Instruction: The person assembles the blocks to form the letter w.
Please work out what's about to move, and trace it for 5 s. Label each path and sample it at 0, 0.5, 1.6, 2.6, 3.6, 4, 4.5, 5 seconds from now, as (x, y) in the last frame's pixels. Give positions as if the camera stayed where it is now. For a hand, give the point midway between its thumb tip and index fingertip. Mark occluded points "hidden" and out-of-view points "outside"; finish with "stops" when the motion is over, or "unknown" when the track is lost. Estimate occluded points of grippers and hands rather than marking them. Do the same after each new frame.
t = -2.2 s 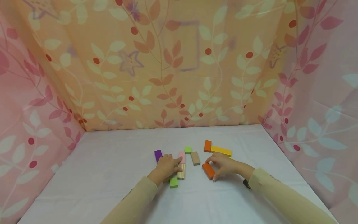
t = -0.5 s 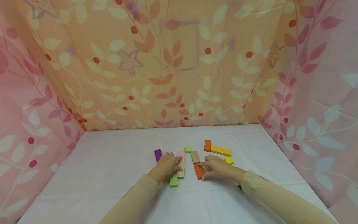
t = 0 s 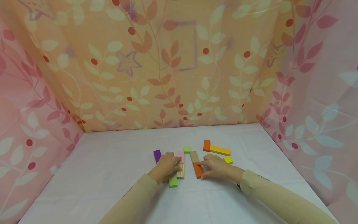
small yellow square block: (228, 160) hidden (225, 165) (212, 180) (209, 180) stops
left hand: (181, 166) (189, 163) (198, 166) stops
right hand: (198, 173) (213, 163) (227, 167) (213, 184) (210, 182) (210, 182) (218, 160) (227, 151)

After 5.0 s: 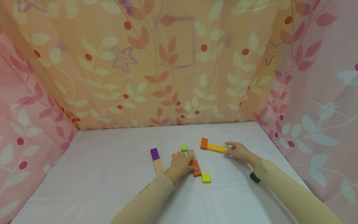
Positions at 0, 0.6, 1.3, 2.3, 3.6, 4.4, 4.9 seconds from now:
long yellow block: (217, 149) (217, 149) (221, 147) (216, 162) (214, 165) stops
right hand: (224, 149) (225, 152) (228, 142) (215, 156) (213, 159) (204, 145) (205, 145)

